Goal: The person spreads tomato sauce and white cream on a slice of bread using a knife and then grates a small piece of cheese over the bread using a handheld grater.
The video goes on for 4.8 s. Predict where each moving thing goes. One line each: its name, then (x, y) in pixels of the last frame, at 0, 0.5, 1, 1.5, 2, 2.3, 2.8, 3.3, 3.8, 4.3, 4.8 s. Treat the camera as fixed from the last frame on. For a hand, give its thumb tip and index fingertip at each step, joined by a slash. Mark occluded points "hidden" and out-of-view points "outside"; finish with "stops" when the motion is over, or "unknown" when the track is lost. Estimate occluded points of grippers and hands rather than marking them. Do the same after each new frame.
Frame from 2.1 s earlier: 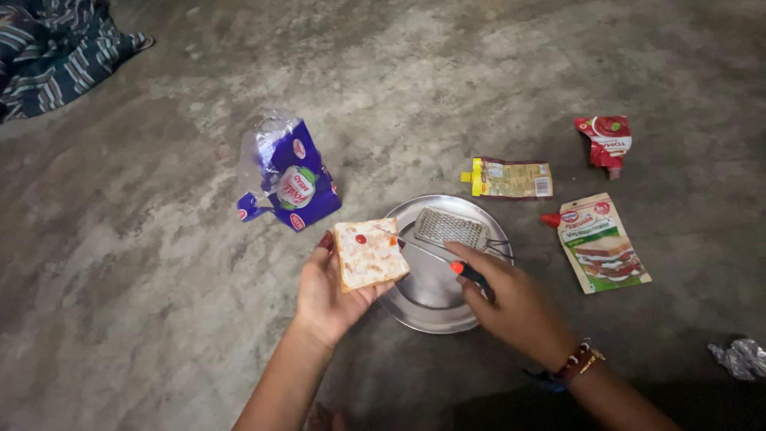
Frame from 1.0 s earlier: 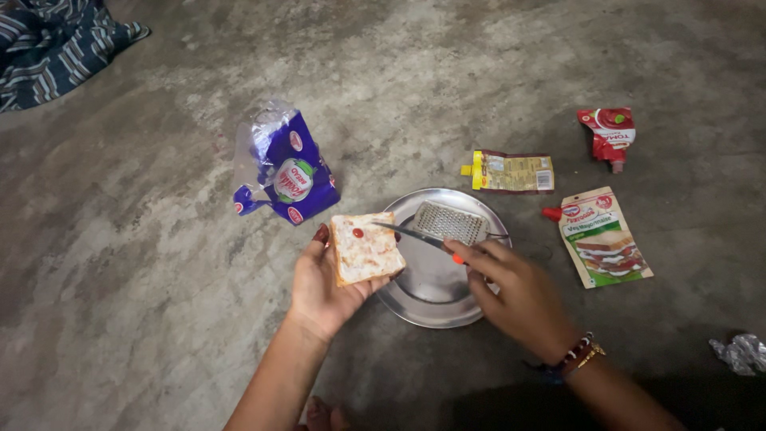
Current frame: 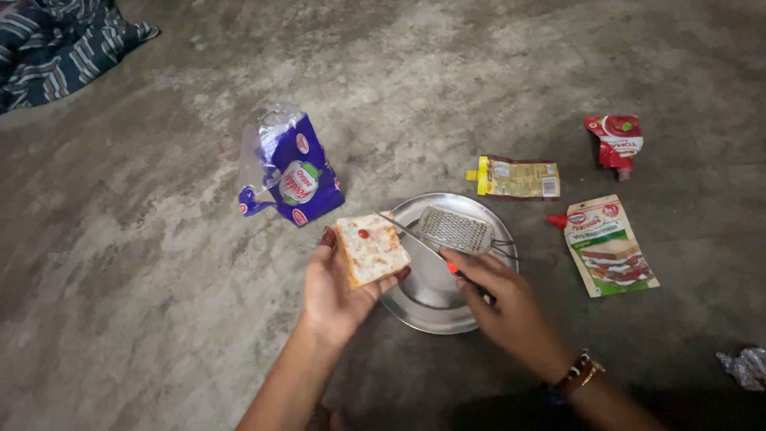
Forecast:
bread slice with spread: (371, 249) (374, 243) (360, 238) (365, 236) (385, 252) (395, 260) (380, 255) (366, 249) (414, 272) stops
knife with black and orange handle: (440, 256) (427, 270) (427, 282) (424, 276) (441, 254) (446, 251) (461, 247) (477, 248) (471, 273) (474, 265) (453, 265)
left hand: (330, 229)/(377, 218) (333, 225)/(378, 215) (319, 228)/(359, 209) (322, 221)/(368, 206) (342, 226)/(392, 223) (352, 232)/(402, 233) (339, 223)/(398, 230) (327, 230)/(370, 225) (381, 260)/(402, 249) (385, 248)/(382, 240) (380, 238)/(377, 226)
right hand: (458, 283)/(444, 246) (443, 298)/(426, 259) (448, 308)/(424, 272) (449, 302)/(422, 263) (467, 285)/(444, 249) (475, 278)/(449, 243) (491, 272)/(465, 239) (494, 275)/(479, 239) (475, 287)/(468, 268) (467, 282)/(469, 250) (496, 182)/(478, 138)

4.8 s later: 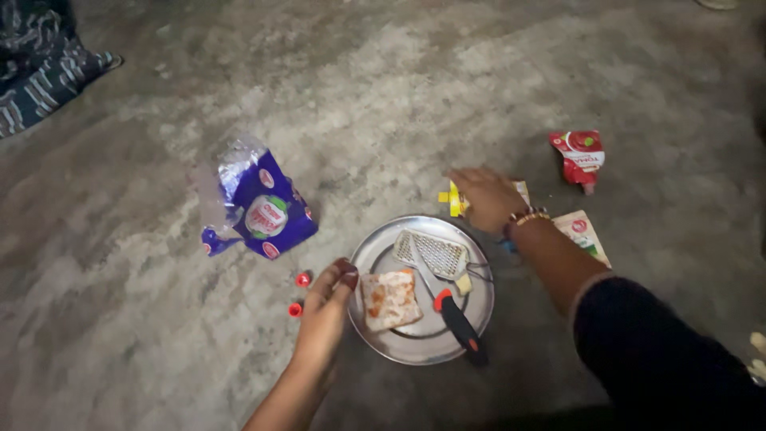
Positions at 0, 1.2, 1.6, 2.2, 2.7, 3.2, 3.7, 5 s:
yellow sauce pouch: (490, 199) (425, 353) (420, 352) (431, 360) (428, 355) (454, 313) (445, 303) (446, 302)
small yellow pouch cap: (443, 198) (377, 309) (382, 314) (388, 321) (382, 318) hidden hidden (355, 304)
left hand: (349, 277)/(347, 262) (361, 327)/(361, 315) (361, 334)/(375, 316) (361, 349)/(388, 323) (364, 340)/(380, 323) (328, 311)/(343, 299) (329, 312)/(343, 305) (337, 313)/(351, 307)
right hand: (465, 210)/(444, 168) (396, 339)/(380, 330) (397, 350)/(410, 334) (407, 353)/(413, 342) (404, 349)/(410, 337) (427, 297)/(428, 298) (417, 284)/(419, 287) (417, 287)/(431, 297)

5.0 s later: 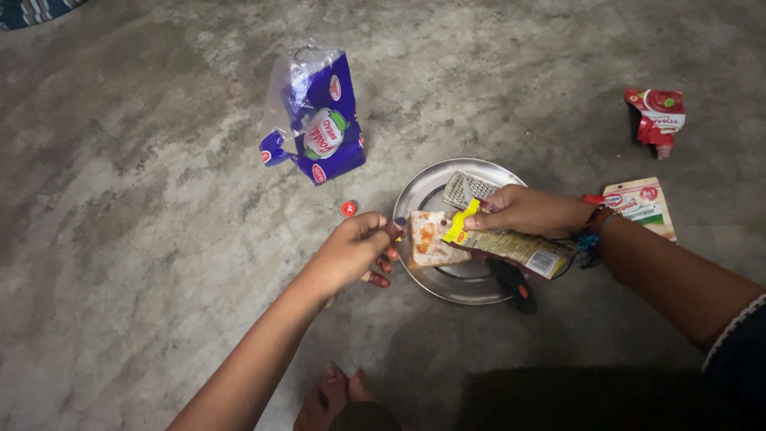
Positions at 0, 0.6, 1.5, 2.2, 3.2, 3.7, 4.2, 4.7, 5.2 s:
yellow sauce pouch: (506, 242) (508, 274) (495, 272) (499, 257) (513, 260) (545, 253) (560, 151) (563, 135) (563, 135)
small yellow pouch cap: (397, 237) (398, 238) (437, 231) (452, 212) (471, 211) (491, 206) (525, 90) (516, 148) (516, 148)
left hand: (390, 239)/(401, 236) (393, 230)/(402, 240) (428, 226)/(439, 220) (437, 219)/(451, 194) (462, 216)/(462, 205) (495, 198)/(496, 186) (456, 176)/(457, 134) (389, 218)/(384, 208) (396, 229)/(393, 223)
right hand: (470, 227)/(480, 240) (469, 256)/(480, 268) (472, 255)/(477, 250) (476, 236)/(479, 228) (492, 237)/(488, 245) (520, 209)/(504, 226) (551, 117)/(540, 128) (517, 189)/(513, 177) (472, 246)/(464, 236)

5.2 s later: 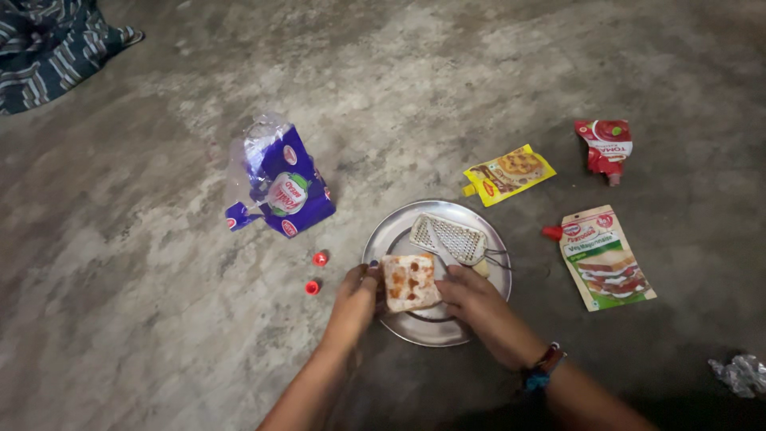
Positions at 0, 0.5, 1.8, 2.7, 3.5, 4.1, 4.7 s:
bread slice with spread: (410, 283) (390, 276) (371, 253) (373, 245) (365, 237) (364, 234) (359, 231)
knife with black and orange handle: (457, 274) (457, 274) (454, 260) (444, 258) (433, 268) (429, 274) (439, 269)
left hand: (371, 277)/(372, 269) (355, 264)/(390, 257) (338, 248)/(378, 234) (338, 242)/(377, 227) (331, 237)/(364, 217) (333, 238)/(364, 212) (340, 233)/(363, 206)
right hand: (445, 288)/(440, 276) (463, 277)/(446, 256) (477, 283)/(456, 254) (474, 287)/(447, 258) (464, 298)/(438, 270) (455, 299)/(430, 271) (457, 293)/(438, 259)

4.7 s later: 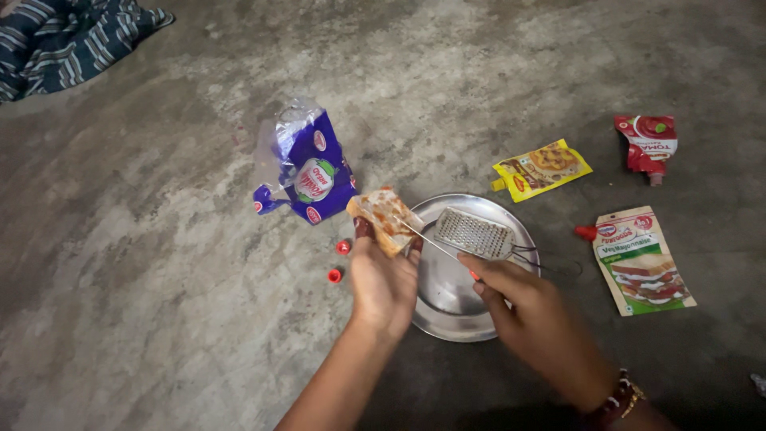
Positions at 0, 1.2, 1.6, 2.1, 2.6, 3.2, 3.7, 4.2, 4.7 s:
bread slice with spread: (385, 220) (377, 217) (377, 220) (376, 219) (380, 228) (372, 225) stops
knife with black and orange handle: (464, 263) (452, 276) (467, 259) (462, 266) (469, 261) (468, 258) (452, 269) (441, 278) (457, 274)
left hand: (363, 221)/(387, 195) (355, 223)/(369, 197) (353, 226)/(368, 201) (351, 223)/(366, 199) (354, 230)/(378, 208) (346, 232)/(364, 205) (347, 231)/(361, 205) (342, 228)/(365, 206) (337, 226)/(368, 199)
right hand: (482, 289)/(464, 253) (469, 303)/(448, 264) (486, 285)/(468, 253) (480, 293)/(460, 259) (485, 287)/(465, 254) (486, 290)/(463, 258) (478, 302)/(450, 265) (466, 309)/(439, 274) (466, 295)/(451, 261)

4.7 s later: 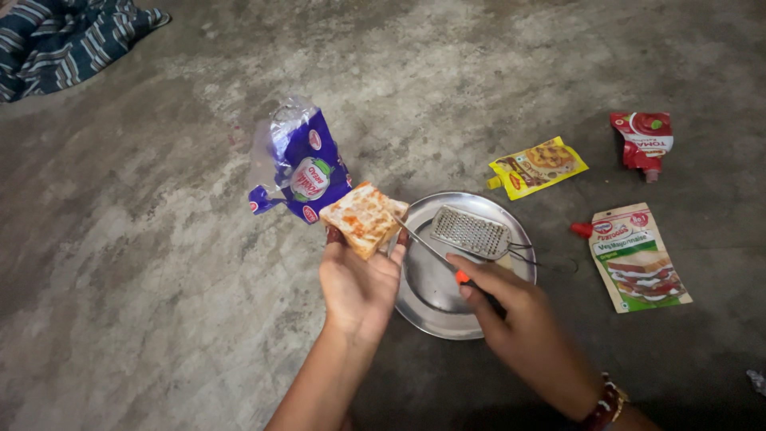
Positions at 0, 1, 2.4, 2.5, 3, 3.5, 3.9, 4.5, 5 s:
bread slice with spread: (364, 219) (372, 225) (393, 271) (393, 272) (396, 278) (410, 290) (413, 283) (419, 280) (417, 275)
knife with black and orange handle: (454, 269) (439, 280) (470, 256) (471, 257) (478, 251) (475, 248) (468, 256) (455, 262) (459, 262)
left hand: (334, 222)/(365, 194) (344, 230)/(371, 203) (355, 241)/(398, 255) (358, 245)/(399, 257) (363, 248)/(401, 261) (377, 250)/(415, 274) (380, 251)/(420, 269) (389, 253)/(430, 270) (386, 251)/(427, 270)
right hand: (463, 290)/(448, 257) (447, 307)/(436, 265) (496, 282)/(472, 257) (497, 281)/(473, 257) (505, 277)/(477, 253) (499, 275)/(474, 251) (483, 279)/(473, 247) (473, 289)/(457, 255) (474, 286)/(462, 259)

